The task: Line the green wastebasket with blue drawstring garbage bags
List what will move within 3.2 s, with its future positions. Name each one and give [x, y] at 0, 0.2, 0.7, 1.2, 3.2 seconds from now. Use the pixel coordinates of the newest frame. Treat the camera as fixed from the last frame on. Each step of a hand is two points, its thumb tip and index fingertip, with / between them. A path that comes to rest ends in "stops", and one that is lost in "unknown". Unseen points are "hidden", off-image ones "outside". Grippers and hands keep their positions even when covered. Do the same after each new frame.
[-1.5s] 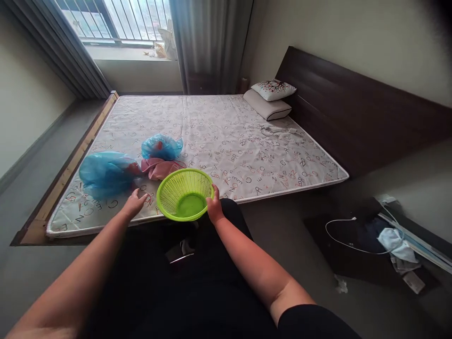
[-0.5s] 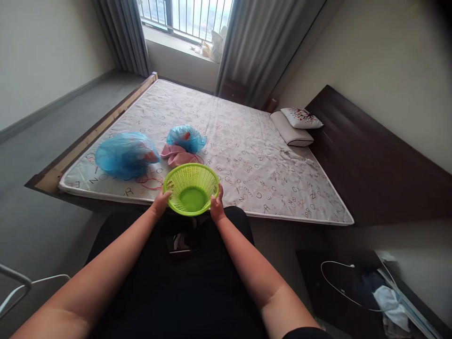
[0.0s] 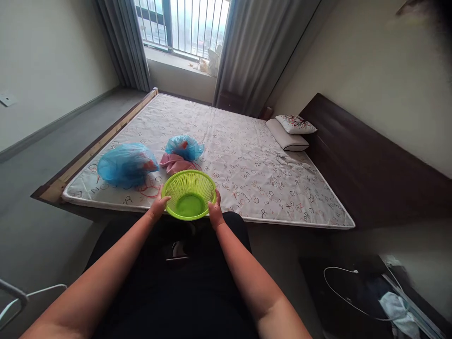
right hand: [209, 201]/[216, 189] [209, 199]/[218, 186] [214, 190]/[214, 187] [215, 190]/[216, 185] [217, 180]/[214, 181]

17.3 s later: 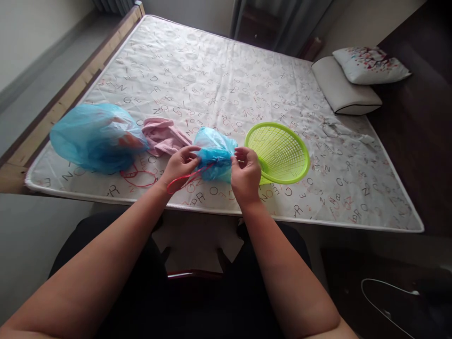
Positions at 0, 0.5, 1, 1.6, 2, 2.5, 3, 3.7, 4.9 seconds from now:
left hand: [203, 159]/[201, 152] [200, 164]/[205, 153] [198, 164]/[205, 154] [208, 168]/[208, 170] [195, 161]/[196, 163] [210, 173]/[211, 163] [202, 162]/[202, 167] [214, 173]/[212, 172] [156, 129]/[158, 140]
right hand: [235, 157]/[234, 151] [227, 162]/[222, 165] [222, 166]/[217, 168] [213, 170]/[210, 170] [225, 164]/[222, 166] [216, 169]/[214, 171] [219, 166]/[217, 167] [218, 165]/[216, 158] [271, 146]/[252, 142]

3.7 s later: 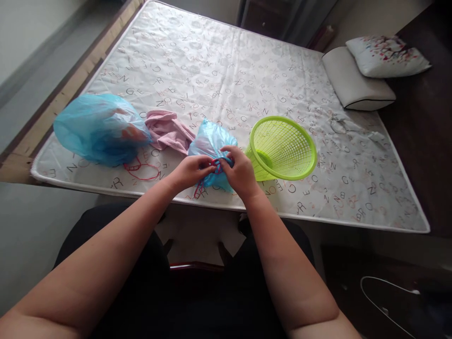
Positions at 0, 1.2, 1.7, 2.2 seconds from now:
blue drawstring garbage bag: [213, 149] [216, 155] [200, 175] [186, 183]
left hand: [217, 167]/[216, 166] [159, 121]/[160, 132] [187, 156]/[194, 159] unknown
right hand: [222, 159]/[219, 152] [278, 140]/[257, 136] [233, 159]/[227, 158] [206, 180]/[203, 168]

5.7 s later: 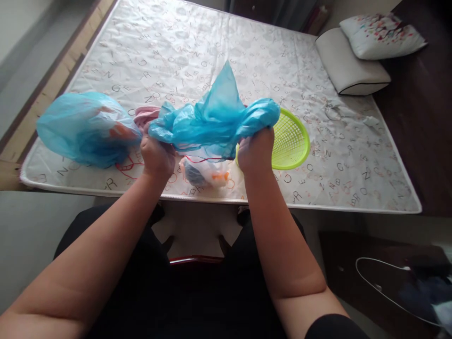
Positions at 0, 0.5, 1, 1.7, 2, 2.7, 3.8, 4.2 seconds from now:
blue drawstring garbage bag: [214, 121] [219, 107] [237, 110] [222, 125] stops
blue drawstring garbage bag: [88, 129] [88, 129] [88, 129] [98, 130] [101, 131] [174, 135] [166, 140] [166, 142]
left hand: [158, 116]/[178, 116] [196, 152]/[168, 113] [194, 146]/[178, 122] unknown
right hand: [247, 115]/[245, 110] [254, 110]/[246, 108] [283, 106]/[266, 99] [219, 144]/[210, 116] [203, 145]/[192, 138] [196, 140]/[201, 142] [204, 140]/[207, 135] [186, 148]/[187, 145]

